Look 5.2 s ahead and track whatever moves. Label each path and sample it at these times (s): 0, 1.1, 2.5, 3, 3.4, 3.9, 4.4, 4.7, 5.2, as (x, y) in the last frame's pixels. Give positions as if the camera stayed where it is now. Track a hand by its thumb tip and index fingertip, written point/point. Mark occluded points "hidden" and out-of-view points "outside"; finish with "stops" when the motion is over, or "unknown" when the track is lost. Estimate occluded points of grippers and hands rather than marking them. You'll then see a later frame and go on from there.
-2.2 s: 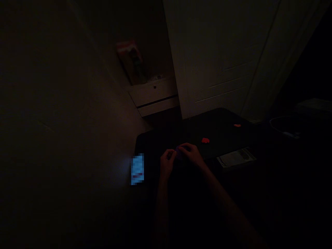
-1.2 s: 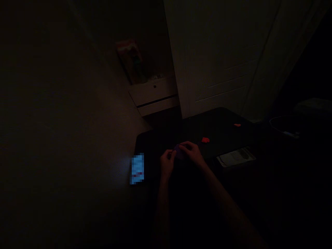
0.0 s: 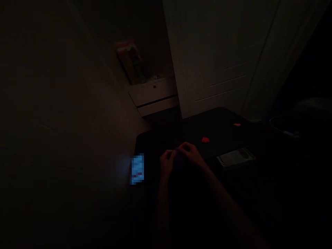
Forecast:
left hand: (175, 151)/(176, 153) (176, 152)/(176, 155) (177, 152)/(175, 153) (178, 151)/(176, 151) (177, 152)/(175, 155) (176, 151)/(173, 150) (179, 153)/(178, 148) (182, 154)/(181, 152) (183, 155)/(180, 151)
right hand: (179, 148)/(179, 149) (178, 150)/(178, 146) (177, 151)/(177, 148) (179, 148)/(180, 145) (178, 149)/(178, 147) (178, 148)/(177, 147) (186, 149)/(183, 144) (186, 152)/(182, 147) (186, 155)/(183, 146)

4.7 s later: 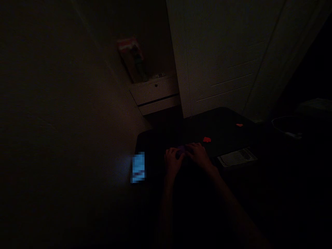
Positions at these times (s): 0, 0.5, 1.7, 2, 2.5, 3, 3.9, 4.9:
right hand: (187, 151)/(183, 146) (187, 155)/(184, 145) (192, 150)/(185, 147) (190, 150)/(186, 148) (195, 152)/(187, 147) (190, 150)/(185, 147) (186, 154)/(185, 148) (189, 152)/(184, 146)

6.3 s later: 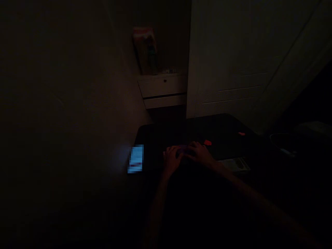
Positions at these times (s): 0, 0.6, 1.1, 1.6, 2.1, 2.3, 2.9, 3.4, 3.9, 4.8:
purple modeling clay: (183, 150) (185, 150) (185, 153) (185, 162) (187, 163) (187, 163) (185, 152) stops
left hand: (182, 154)/(182, 149) (183, 156)/(186, 151) (183, 152)/(184, 151) (184, 154)/(185, 154) (185, 156)/(187, 155) (186, 156)/(187, 155) (180, 153)/(184, 150) (179, 160)/(182, 157) (183, 164)/(184, 158) (185, 167)/(185, 158)
right hand: (185, 155)/(185, 150) (190, 156)/(184, 155) (189, 152)/(185, 150) (190, 158)/(186, 156) (189, 156)/(188, 154) (189, 156)/(188, 155) (189, 152)/(184, 150) (191, 159)/(184, 154) (190, 163)/(184, 158) (196, 158)/(186, 151)

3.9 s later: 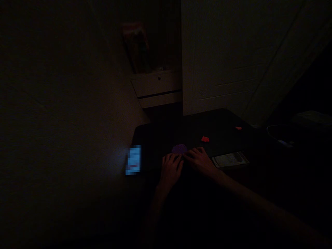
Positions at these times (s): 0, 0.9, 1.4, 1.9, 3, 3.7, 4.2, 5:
left hand: (182, 162)/(183, 156) (183, 165)/(184, 156) (186, 163)/(185, 155) (185, 163)/(185, 155) (189, 157)/(186, 147) (189, 155)/(187, 147) (189, 156)/(187, 146) (189, 160)/(186, 148)
right hand: (189, 160)/(182, 156) (194, 155)/(184, 149) (192, 154)/(183, 150) (186, 157)/(179, 151) (191, 152)/(185, 147) (192, 150)/(184, 146) (191, 154)/(186, 151) (192, 152)/(183, 146)

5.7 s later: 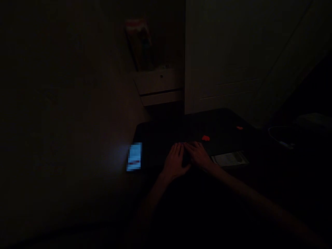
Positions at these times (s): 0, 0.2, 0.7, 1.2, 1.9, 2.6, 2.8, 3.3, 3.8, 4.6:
red-orange clay lump: (206, 138) (206, 138) (206, 138) (206, 138) (184, 134) (167, 143) (166, 144) (166, 146) (166, 145) (169, 143)
left hand: (190, 165)/(184, 146) (188, 165)/(183, 145) (187, 162)/(184, 145) (190, 164)/(185, 145) (174, 140)/(174, 137) (167, 143)/(166, 144) (165, 143)/(165, 144) (165, 144)/(164, 145) (165, 144)/(164, 144) (171, 144)/(171, 143)
right hand: (190, 153)/(182, 145) (189, 154)/(182, 145) (187, 151)/(182, 146) (192, 150)/(184, 143) (183, 138)/(182, 131) (168, 145)/(165, 143) (168, 144)/(164, 144) (166, 144)/(164, 146) (166, 143)/(166, 146) (171, 141)/(170, 137)

